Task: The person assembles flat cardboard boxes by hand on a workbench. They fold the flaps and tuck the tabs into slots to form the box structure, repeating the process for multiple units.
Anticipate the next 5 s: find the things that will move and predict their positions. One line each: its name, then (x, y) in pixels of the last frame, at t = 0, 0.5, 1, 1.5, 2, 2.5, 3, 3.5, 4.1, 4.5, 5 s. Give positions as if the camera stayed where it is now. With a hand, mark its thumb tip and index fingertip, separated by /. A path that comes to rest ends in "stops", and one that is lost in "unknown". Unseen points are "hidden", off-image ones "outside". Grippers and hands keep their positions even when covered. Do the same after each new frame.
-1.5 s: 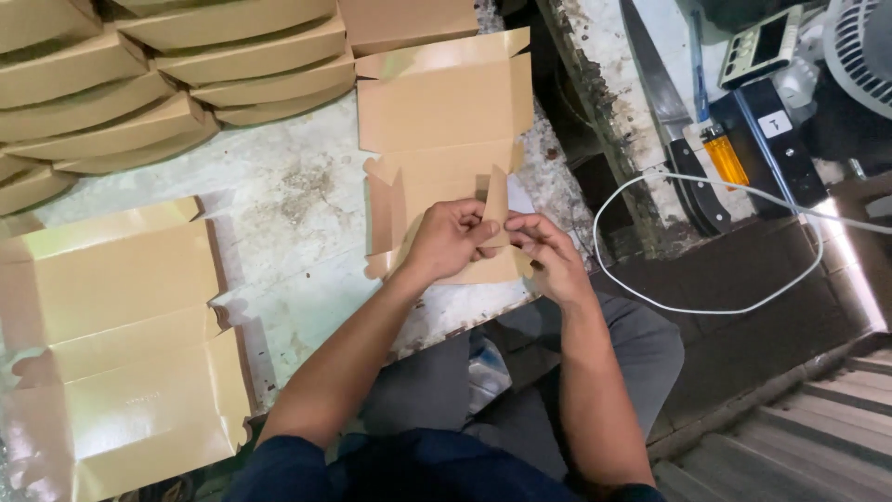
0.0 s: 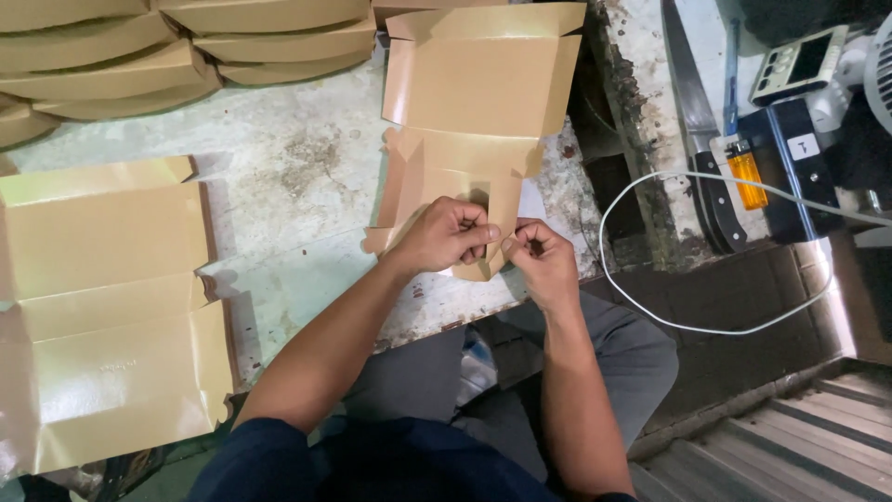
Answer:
brown cardboard box blank: (467, 146) (466, 147) (467, 148) (460, 152) (455, 151) (448, 146) (464, 139) (494, 136) (451, 162) (411, 185) (409, 187)
left hand: (494, 232)/(485, 245) (498, 232)/(490, 243) (498, 236)/(487, 253) (507, 235)/(496, 257) (505, 268)/(511, 245) (493, 230)/(502, 227) (445, 249)/(439, 219) (474, 240)/(474, 237) (495, 251)/(508, 240) (485, 245)/(495, 239) (486, 244)/(492, 245)
right hand: (504, 243)/(518, 253) (502, 237)/(513, 247) (507, 243)/(518, 251) (510, 239)/(516, 243) (510, 251)/(527, 221) (504, 231)/(511, 222) (541, 216)/(549, 226) (483, 251)/(500, 228) (527, 252)/(525, 251) (514, 246)/(520, 254) (501, 249)/(513, 254)

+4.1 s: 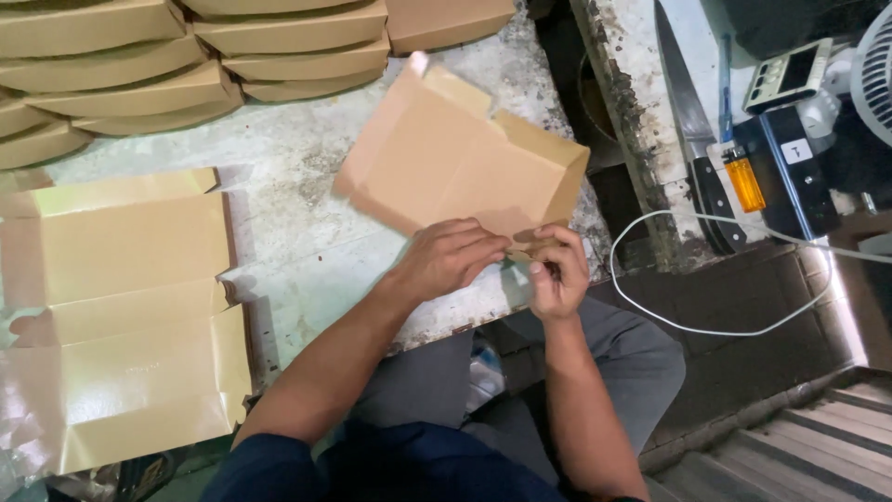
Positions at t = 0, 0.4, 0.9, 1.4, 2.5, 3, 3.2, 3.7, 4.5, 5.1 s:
brown cardboard box blank: (460, 170) (421, 193) (419, 195) (418, 195) (397, 198) (405, 194) (410, 186) (442, 185) (471, 155) (511, 154)
left hand: (503, 254)/(515, 243) (493, 249)/(502, 243) (493, 249)/(499, 250) (496, 253)/(502, 251) (492, 256)/(505, 254) (488, 252)/(487, 226) (475, 242)/(479, 230) (502, 258)/(499, 244) (508, 241)/(504, 217) (500, 239)/(516, 223)
right hand: (533, 255)/(531, 254) (521, 250)/(526, 257) (508, 253)/(520, 257) (502, 256)/(523, 246) (501, 254)/(522, 227) (526, 234)/(526, 228) (540, 229)/(555, 218) (524, 232)/(524, 225) (547, 243)/(551, 237) (538, 251)/(539, 247)

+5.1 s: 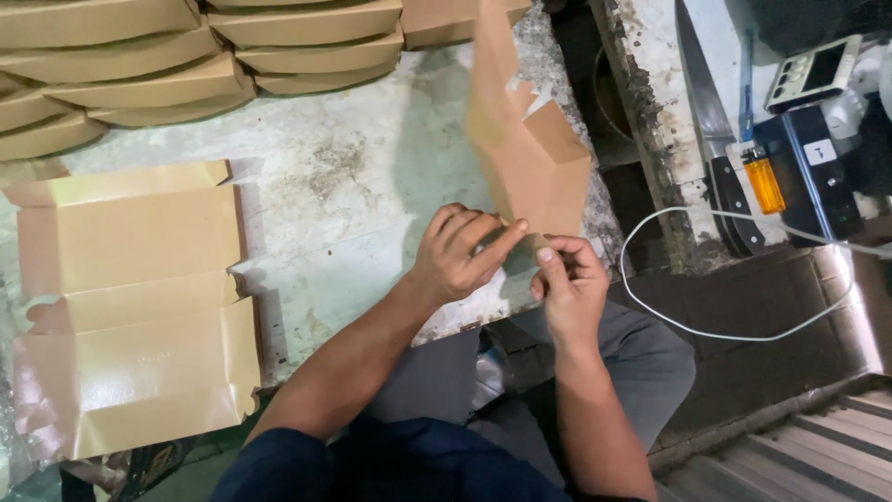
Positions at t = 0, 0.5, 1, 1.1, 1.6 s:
brown cardboard box blank: (523, 151) (585, 147) stops
left hand: (510, 237)/(526, 222) (518, 248)/(521, 247) (517, 253)/(520, 243) (516, 252)/(520, 242) (508, 240)/(513, 237)

